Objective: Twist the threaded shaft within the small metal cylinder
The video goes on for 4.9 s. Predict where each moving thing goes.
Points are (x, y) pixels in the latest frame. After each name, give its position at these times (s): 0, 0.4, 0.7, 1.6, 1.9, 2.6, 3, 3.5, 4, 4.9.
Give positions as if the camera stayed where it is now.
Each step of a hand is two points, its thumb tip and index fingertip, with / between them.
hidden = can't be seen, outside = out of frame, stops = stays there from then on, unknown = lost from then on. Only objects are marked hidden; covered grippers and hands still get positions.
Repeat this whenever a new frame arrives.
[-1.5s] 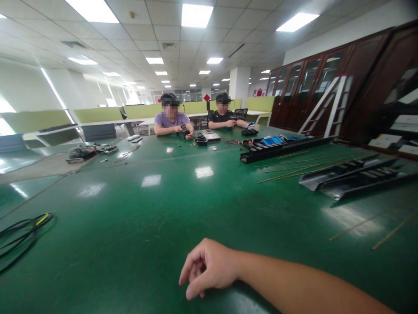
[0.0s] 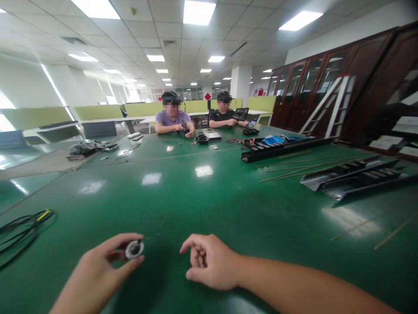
metal cylinder with threaded shaft: (135, 249) (182, 255) (184, 261) stops
left hand: (152, 254)/(151, 240) (182, 265)/(188, 243) (179, 269)/(184, 261) (180, 269)/(186, 257) stops
right hand: (188, 283)/(181, 256) (191, 272)/(185, 252) (192, 274)/(186, 258) (191, 269)/(187, 260) (191, 269)/(187, 260) (190, 270)/(187, 261) stops

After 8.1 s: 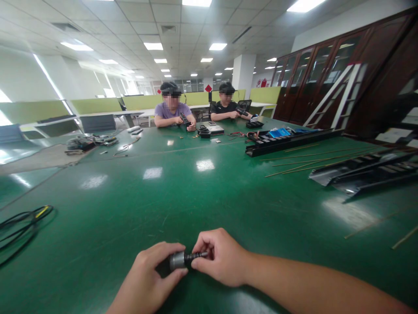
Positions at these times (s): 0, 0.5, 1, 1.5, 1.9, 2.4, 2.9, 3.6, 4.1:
right hand: (194, 266)/(195, 259) (195, 265)/(196, 259) (193, 266)/(197, 259) (194, 266)/(196, 259) (194, 264)/(198, 258) (195, 265)/(197, 258) (196, 262)/(199, 255) (196, 259)/(199, 253) (196, 259)/(200, 252)

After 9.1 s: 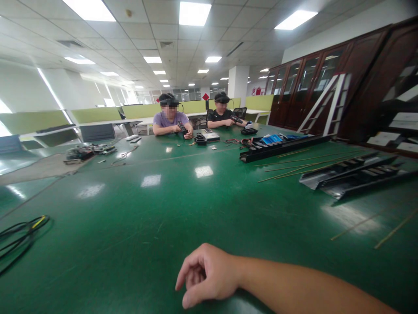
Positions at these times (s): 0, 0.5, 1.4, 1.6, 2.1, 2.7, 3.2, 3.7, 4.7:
metal cylinder with threaded shaft: hidden (133, 262) (182, 256) (184, 259) stops
right hand: outside/(176, 292) (186, 285)/(180, 267) (186, 270)/(185, 260) (188, 276)/(184, 266) (190, 271)/(184, 262) (188, 269)/(186, 264) stops

